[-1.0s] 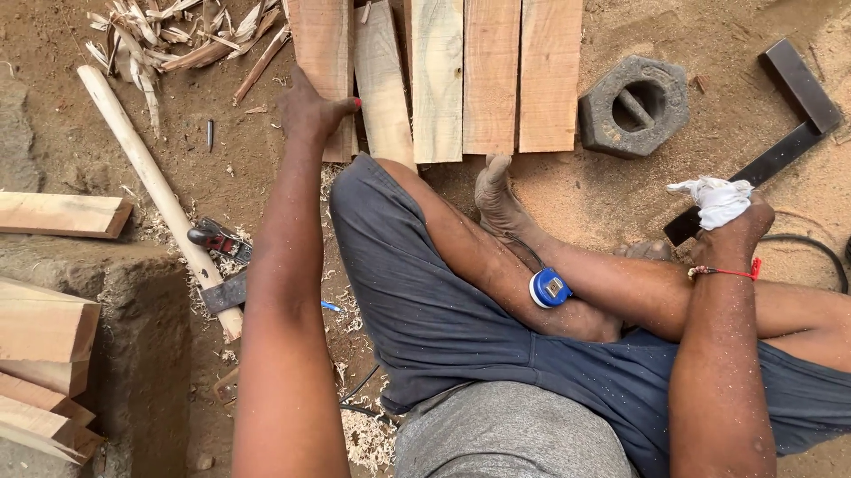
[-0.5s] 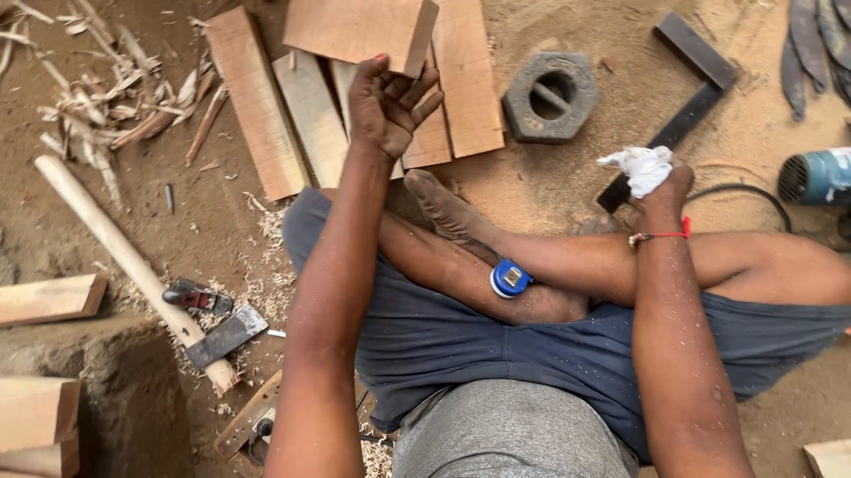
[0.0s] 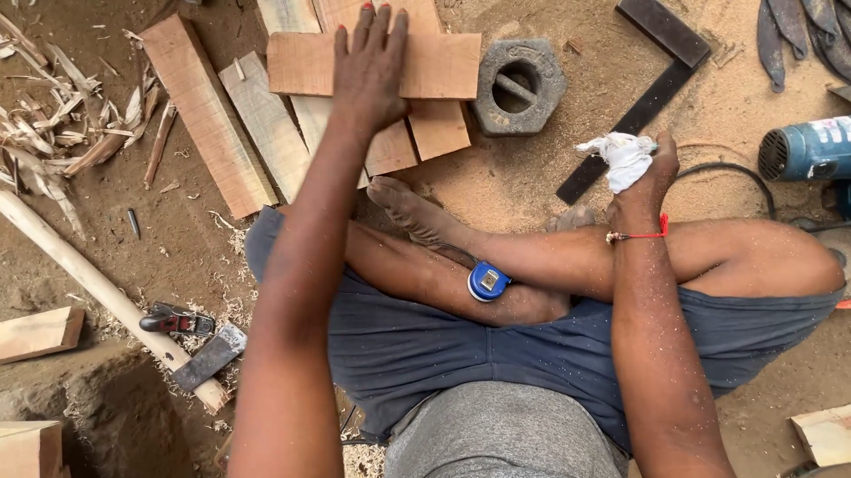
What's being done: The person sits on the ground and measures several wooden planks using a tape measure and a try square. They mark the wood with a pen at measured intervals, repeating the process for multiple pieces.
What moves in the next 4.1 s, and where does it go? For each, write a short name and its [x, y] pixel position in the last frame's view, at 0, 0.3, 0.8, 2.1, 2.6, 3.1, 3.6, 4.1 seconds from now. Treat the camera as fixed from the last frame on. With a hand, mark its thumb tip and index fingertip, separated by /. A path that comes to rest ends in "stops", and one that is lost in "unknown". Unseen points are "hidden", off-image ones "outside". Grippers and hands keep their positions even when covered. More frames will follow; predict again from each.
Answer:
short reddish wooden plank: [374, 65] [431, 61] [480, 107] stops
blue tape measure: [487, 280] [487, 280] [493, 286] [344, 122] stops
light blue pen: hidden [652, 143] hidden [644, 77] [673, 78] [661, 104] [632, 117] [629, 119]
left hand: [400, 98]/[404, 7] [439, 117]/[436, 16] [493, 314]/[496, 272] [355, 119]/[357, 115] [364, 118]/[357, 116] [373, 124]/[364, 112] stops
right hand: [630, 125]/[639, 129] [656, 122]/[646, 129] [693, 127]/[659, 125] [622, 68]/[613, 67] [633, 67]/[630, 63] [619, 97]/[617, 92] [595, 104]/[597, 99] [587, 107]/[591, 101]

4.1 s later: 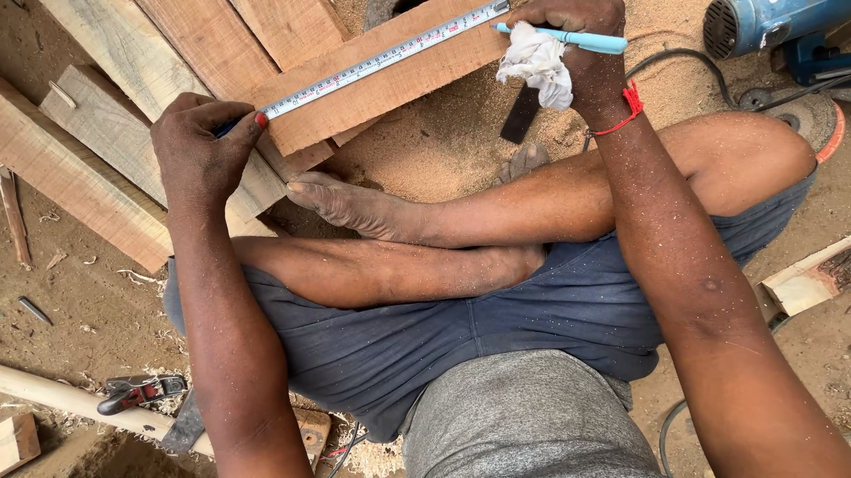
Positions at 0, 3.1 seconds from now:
blue tape measure: [229, 127] [447, 259]
black metal try square: [523, 109] [406, 28]
light blue pen: [564, 37] [537, 39]
left hand: [263, 118]/[246, 106] outside
right hand: [512, 34]/[514, 25] [493, 40]/[491, 12]

